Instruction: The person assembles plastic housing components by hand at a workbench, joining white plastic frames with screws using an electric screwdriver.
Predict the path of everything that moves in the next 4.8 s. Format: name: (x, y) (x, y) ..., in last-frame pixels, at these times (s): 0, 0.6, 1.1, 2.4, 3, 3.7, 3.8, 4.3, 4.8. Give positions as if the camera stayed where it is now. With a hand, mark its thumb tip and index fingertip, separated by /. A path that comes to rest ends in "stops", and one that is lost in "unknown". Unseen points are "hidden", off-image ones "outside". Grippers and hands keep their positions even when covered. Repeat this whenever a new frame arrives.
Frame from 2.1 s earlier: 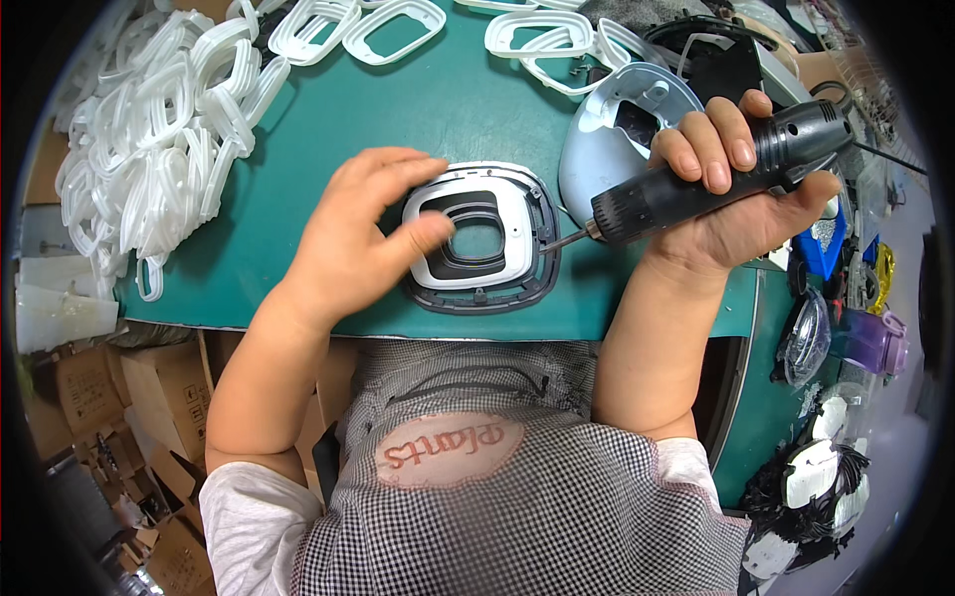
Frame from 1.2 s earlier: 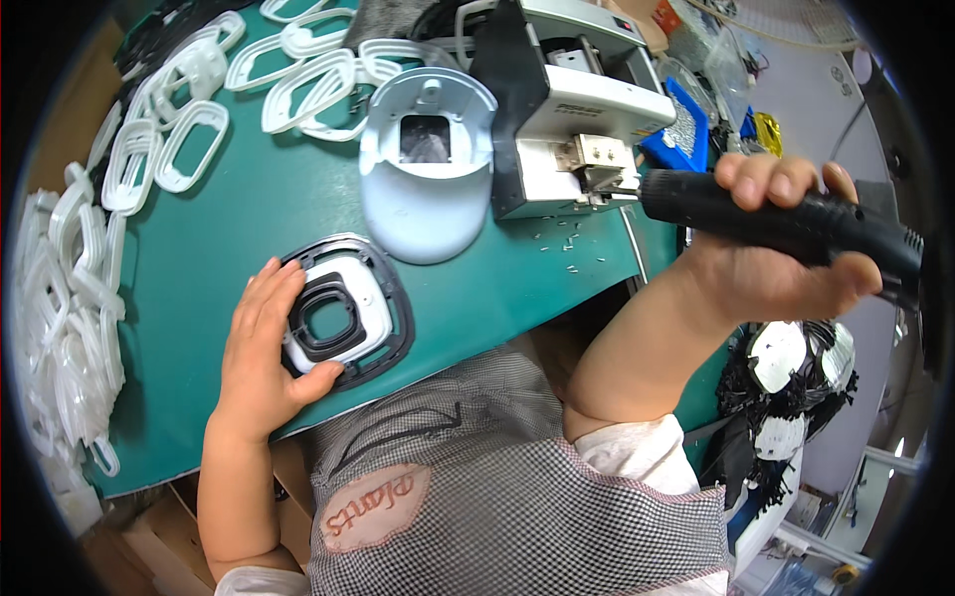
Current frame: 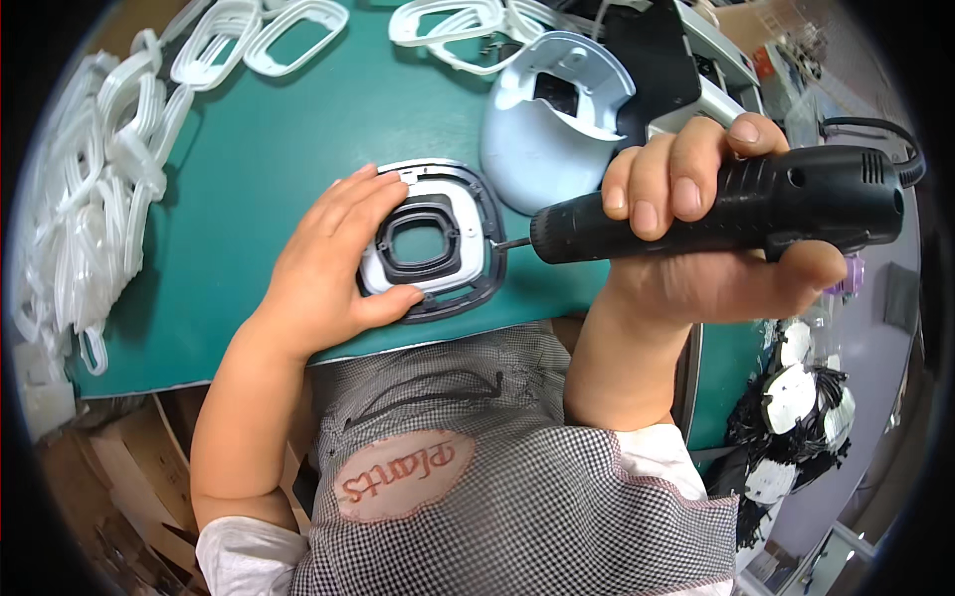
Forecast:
black electric screwdriver: (716, 206) (653, 159) (701, 238) (644, 200) (797, 267) (772, 302) (769, 311) (726, 323) (635, 322)
black plastic housing: (433, 241) (422, 240) (394, 228) (421, 241) stops
white plastic frame: (424, 238) (413, 238) (394, 225) (412, 239) stops
left hand: (405, 287)/(405, 188) (398, 289)/(399, 188) (461, 307)/(460, 252) (403, 276)/(379, 195) (403, 279)/(382, 196) (395, 272)/(376, 189) (406, 276)/(387, 201) (475, 333)/(481, 332) (355, 285)/(341, 217)
right hand: (831, 313)/(754, 118) (792, 236)/(668, 72) (854, 344)/(795, 151) (761, 344)/(619, 82) (867, 371)/(850, 206) (820, 356)/(801, 258) (828, 373)/(821, 265) (847, 406)/(840, 255) (793, 488)/(764, 172)

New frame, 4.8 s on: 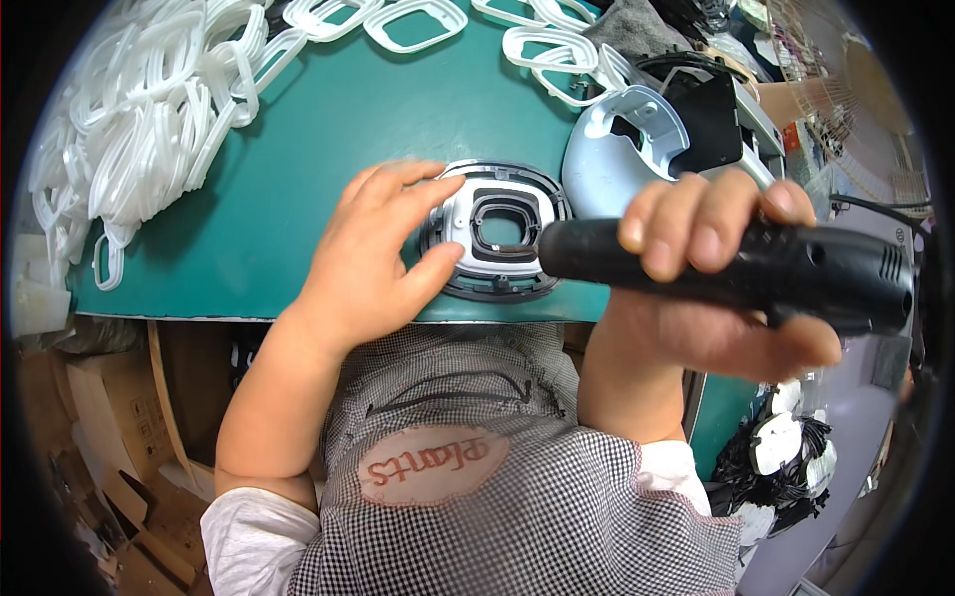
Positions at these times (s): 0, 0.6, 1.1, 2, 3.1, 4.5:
black electric screwdriver: (724, 265) (619, 167) (660, 179) (710, 211) (676, 198) (683, 189)
black plastic housing: (497, 231) (483, 236) (490, 229) (220, 390) hidden hidden
white plastic frame: (498, 226) (479, 229) (491, 224) (217, 389) hidden hidden
black plastic housing: hidden hidden hidden hidden (708, 30) (452, 212)
left hand: (452, 248)/(459, 185) (460, 261)/(455, 180) (467, 271)/(465, 189) (229, 376)/(180, 359) (691, 21)/(683, 6) (411, 172)/(414, 119)
right hand: (816, 396)/(789, 186) (622, 224)/(557, 74) (738, 248)/(656, 98) (777, 261)/(700, 136) (646, 234)/(633, 160) (728, 205)/(679, 143)

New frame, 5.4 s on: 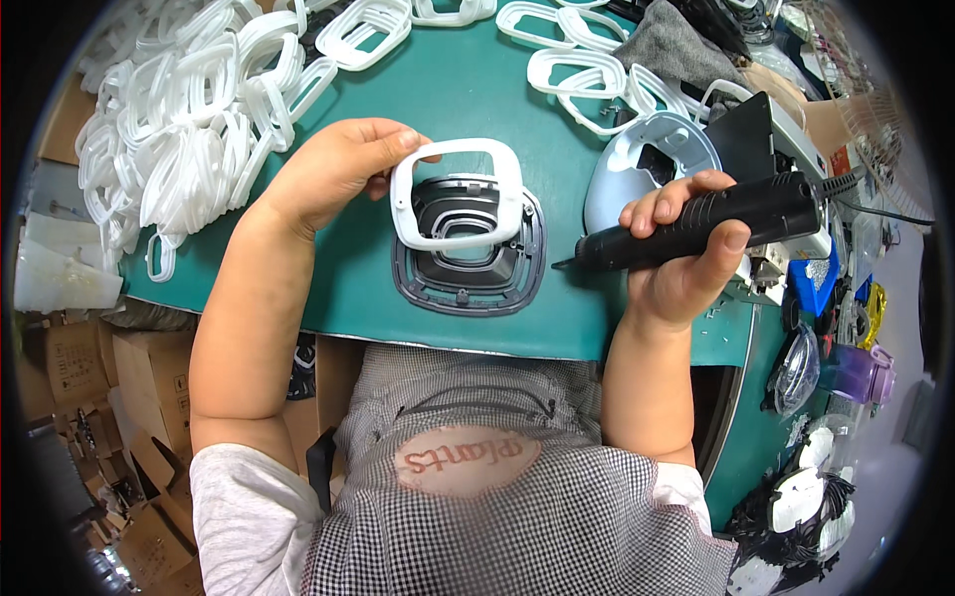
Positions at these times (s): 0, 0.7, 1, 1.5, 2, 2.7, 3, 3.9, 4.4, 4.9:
black electric screwdriver: (697, 223) (698, 226) (705, 229) (860, 371) (860, 351) (761, 313) (734, 288) (742, 293) (873, 350) (864, 332)
black plastic housing: (469, 246) (476, 248) (483, 248) (526, 278) (528, 278) (532, 279) (533, 278) (534, 277) (531, 281) (527, 281)
white plastic frame: (457, 194) (470, 243) (474, 244) (520, 274) stops
left hand: (416, 131)/(429, 154) (455, 286)/(473, 198) (448, 283)/(478, 200) (489, 315)/(518, 230) unknown
right hand: (752, 242)/(700, 169) (756, 242)/(699, 169) (758, 242)/(708, 176) (893, 445)/(901, 338) (896, 383)/(888, 312) (811, 435)/(767, 210) (763, 409)/(705, 173) (694, 377)/(653, 199) (913, 408)/(903, 311) (902, 370)/(885, 288)

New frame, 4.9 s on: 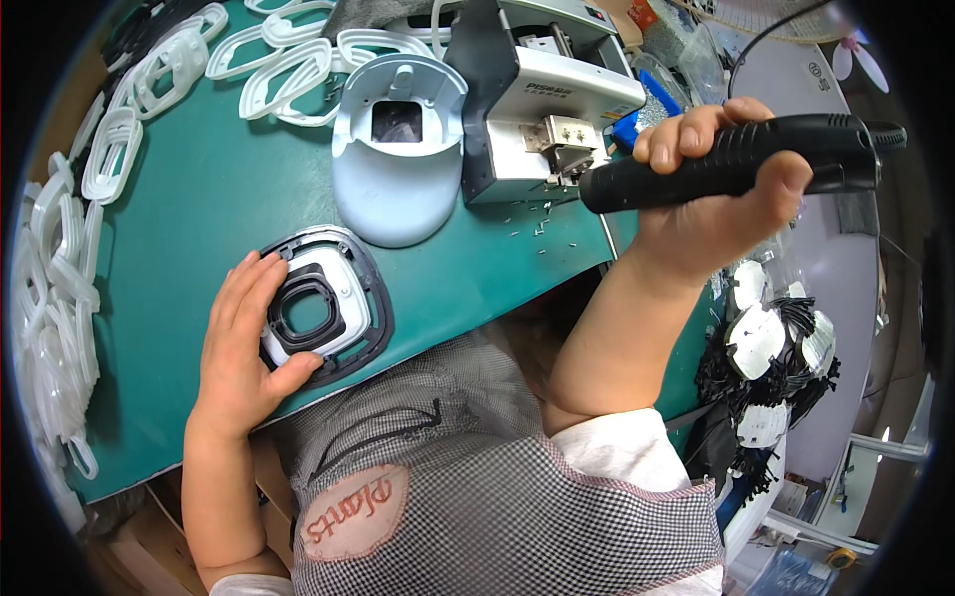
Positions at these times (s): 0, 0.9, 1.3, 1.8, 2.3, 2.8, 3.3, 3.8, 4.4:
black electric screwdriver: (728, 162) (196, 350) (151, 390) (452, 293) (361, 269) (308, 317) (325, 322) (380, 238) (431, 140)
black plastic housing: (322, 305) (313, 308) (312, 318) (307, 320) (182, 511) hidden hidden hidden hidden
white plastic frame: (313, 308) (302, 310) (304, 316) (301, 321) (179, 514) hidden hidden hidden hidden
left hand: (316, 357)/(280, 264) (318, 346)/(279, 266) (321, 348)/(282, 265) (354, 381)/(316, 332) (229, 520)/(172, 525) (343, 436)/(274, 382) (364, 409)/(348, 389) (356, 380)/(335, 326) outside
right hand: (812, 184)/(736, 99) (306, 527)/(163, 250) (215, 524)/(143, 290) (773, 434)/(471, 93) (625, 186)/(299, 111) (311, 269)/(284, 231) (291, 293)/(297, 264) (413, 212)/(344, 172) (444, 174)/(384, 136)

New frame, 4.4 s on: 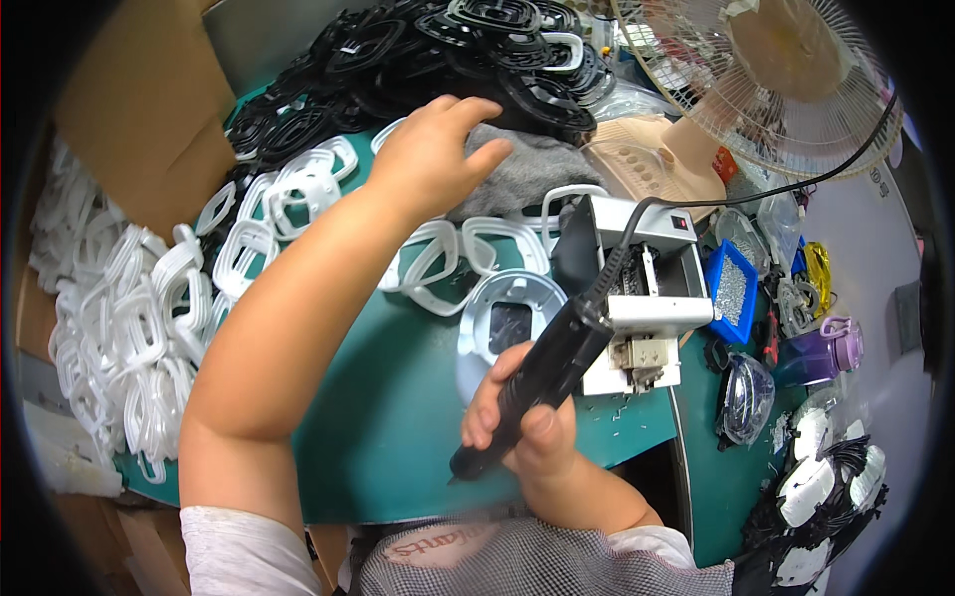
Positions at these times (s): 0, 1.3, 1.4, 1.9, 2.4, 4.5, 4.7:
black electric screwdriver: (534, 384) (539, 394) (538, 396) (538, 398) (530, 394) (546, 405) (555, 396)
black plastic housing: (534, 104) (373, 432) (375, 433) (410, 456) stops
white plastic frame: (243, 258) (243, 258) (243, 258) (243, 258) (253, 263) (406, 460) (410, 453)
left hand: (496, 151)/(490, 114) (353, 475)/(329, 424) (360, 473)/(336, 422) (352, 421)/(339, 371) (264, 244)/(256, 244) (415, 485)/(386, 435) (419, 486)/(397, 417)
right hand: (539, 423)/(500, 365) (626, 368)/(531, 336) (625, 369)/(529, 337) (620, 382)/(531, 347) (606, 386)/(519, 350) (636, 382)/(538, 344) (650, 362)/(552, 337)

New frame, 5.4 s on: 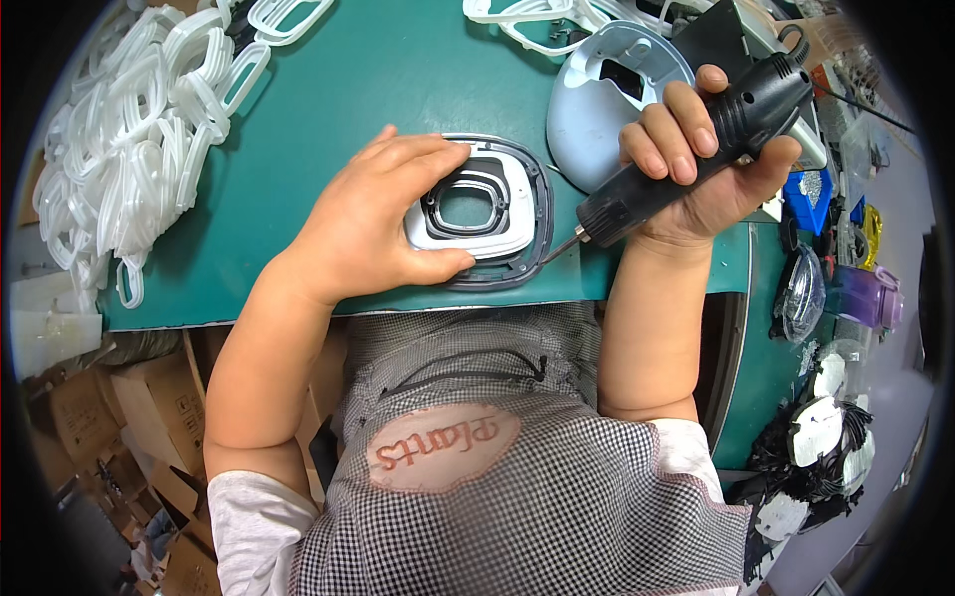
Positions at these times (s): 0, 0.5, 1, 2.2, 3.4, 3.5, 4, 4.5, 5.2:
black electric screwdriver: (695, 152) (693, 154) (689, 158) hidden (877, 284) (876, 282) (874, 254) (799, 221) (713, 176)
black plastic housing: (482, 212) (482, 212) (482, 212) (469, 208) (493, 214) stops
white plastic frame: (470, 203) (464, 201) (448, 195) (462, 202) (507, 213) (509, 211) (517, 211) (499, 207) (481, 208)
left hand: (450, 254)/(464, 148) (440, 246)/(463, 145) (417, 238)/(446, 134) (421, 244)/(463, 151) (457, 263)/(453, 163) (455, 260)/(453, 160) (475, 262)/(453, 162) (473, 260)/(463, 161) (476, 261)/(464, 164)

